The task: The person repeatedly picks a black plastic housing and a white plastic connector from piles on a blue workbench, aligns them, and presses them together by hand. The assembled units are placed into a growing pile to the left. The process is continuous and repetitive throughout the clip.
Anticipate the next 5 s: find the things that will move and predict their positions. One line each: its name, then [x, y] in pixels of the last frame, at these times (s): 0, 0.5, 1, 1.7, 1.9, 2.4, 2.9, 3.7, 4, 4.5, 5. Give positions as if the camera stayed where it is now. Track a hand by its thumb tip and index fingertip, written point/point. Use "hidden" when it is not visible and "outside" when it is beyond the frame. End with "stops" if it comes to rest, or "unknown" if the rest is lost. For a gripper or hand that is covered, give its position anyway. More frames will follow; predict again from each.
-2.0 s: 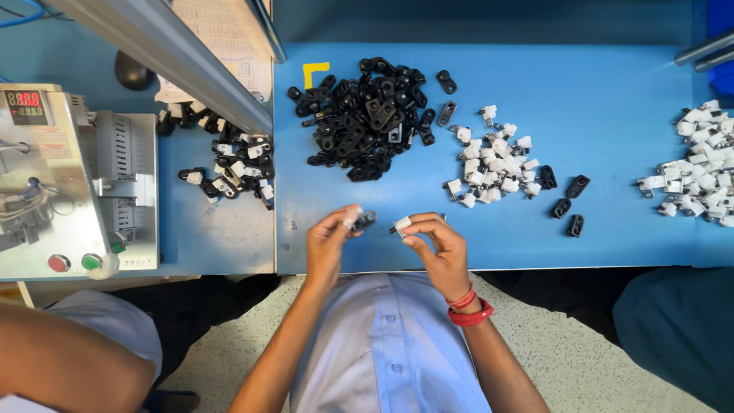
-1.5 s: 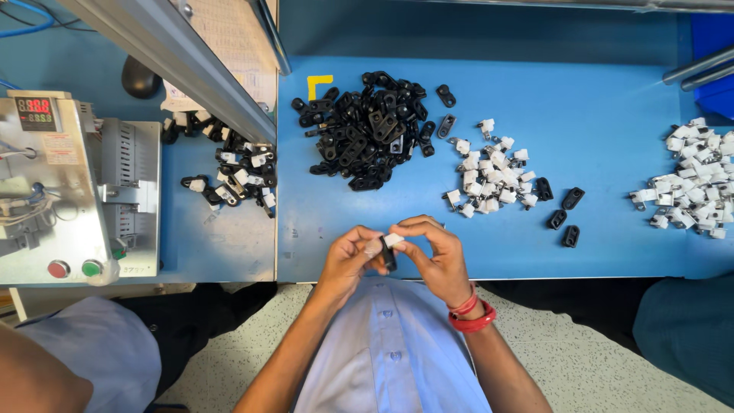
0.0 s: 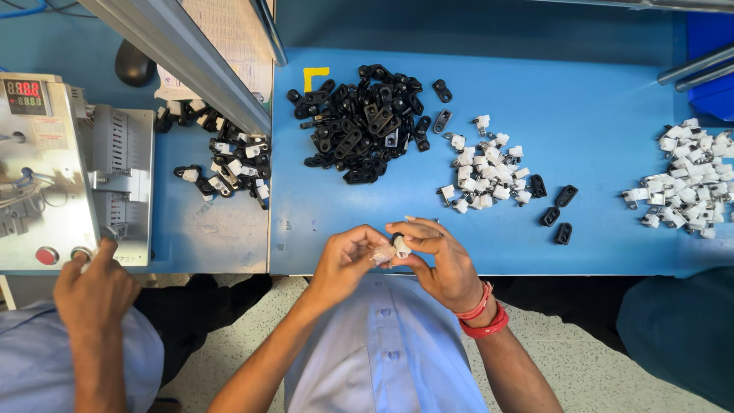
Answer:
black plastic housing: [396, 240] [396, 245] [383, 240] [384, 247] [391, 249] [393, 246] [401, 245] [382, 248] [366, 254] [221, 191] hidden
white plastic connector: [401, 247] [399, 252] [394, 248] [391, 266] [400, 267] [399, 265] [404, 263] [392, 261] [375, 249] [222, 181] hidden
white plastic connector: hidden [431, 227] [431, 227] [431, 227] [431, 227] [431, 227] [431, 227] [431, 227] [431, 227] [417, 235] [405, 237]
left hand: [385, 252]/[390, 249] [382, 252]/[383, 251] [375, 247]/[381, 244] [375, 246]/[380, 246] [375, 246]/[384, 242] [379, 252]/[389, 241] [384, 255]/[391, 242] [368, 233]/[371, 243] [354, 241]/[361, 228] [231, 190]/[219, 168] [325, 201]/[317, 179]
right hand: [393, 257]/[411, 240] [389, 262]/[408, 234] [381, 250]/[396, 232] [381, 283]/[389, 254] [390, 283]/[398, 255] [386, 281]/[401, 253] [390, 283]/[408, 249] [388, 278]/[390, 250] [385, 254]/[379, 223] [413, 247]/[412, 228] [408, 246]/[408, 222]

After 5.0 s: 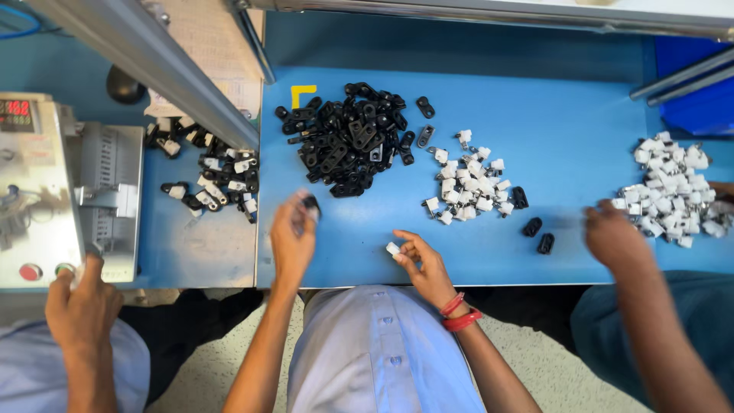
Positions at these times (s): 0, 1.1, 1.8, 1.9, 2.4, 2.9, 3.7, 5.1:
black plastic housing: [311, 206] [335, 239] [391, 294] [396, 283] [370, 266] [400, 265] [383, 257] [409, 259]
white plastic connector: [392, 249] [345, 227] [396, 281] [390, 274] [380, 274] [407, 270] [399, 257] [414, 277]
left hand: [313, 214]/[305, 193] [334, 254]/[330, 223] [377, 281]/[383, 277] [389, 287]/[375, 271] [370, 279]/[365, 258] [393, 270]/[398, 269] [361, 264]/[365, 260] [399, 265]/[403, 257]
right hand: [396, 257]/[395, 234] [344, 234]/[344, 218] [403, 283]/[392, 275] [399, 275]/[386, 264] [380, 287]/[379, 262] [404, 284]/[419, 262] [389, 261]/[404, 248] [410, 287]/[417, 265]

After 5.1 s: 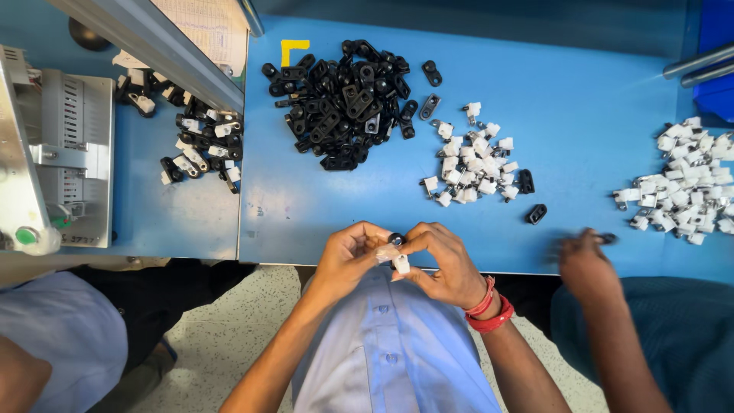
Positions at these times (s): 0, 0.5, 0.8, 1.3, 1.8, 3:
black plastic housing: [397, 242] [390, 232] [367, 227] hidden hidden hidden
white plastic connector: [400, 263] [391, 251] [378, 230] hidden hidden hidden
black plastic housing: hidden hidden hidden hidden [306, 145] [375, 241]
white plastic connector: hidden hidden hidden [419, 204] [406, 222] [384, 242]
left hand: [386, 247]/[391, 239] [377, 242]/[384, 223] [361, 234]/[368, 212] [247, 165]/[231, 134] [325, 149]/[313, 134] [369, 253]/[363, 244]
right hand: [394, 274]/[404, 251] [384, 260]/[398, 238] [374, 242]/[371, 214] [423, 213]/[414, 193] [402, 229]/[402, 214] [392, 249]/[387, 230]

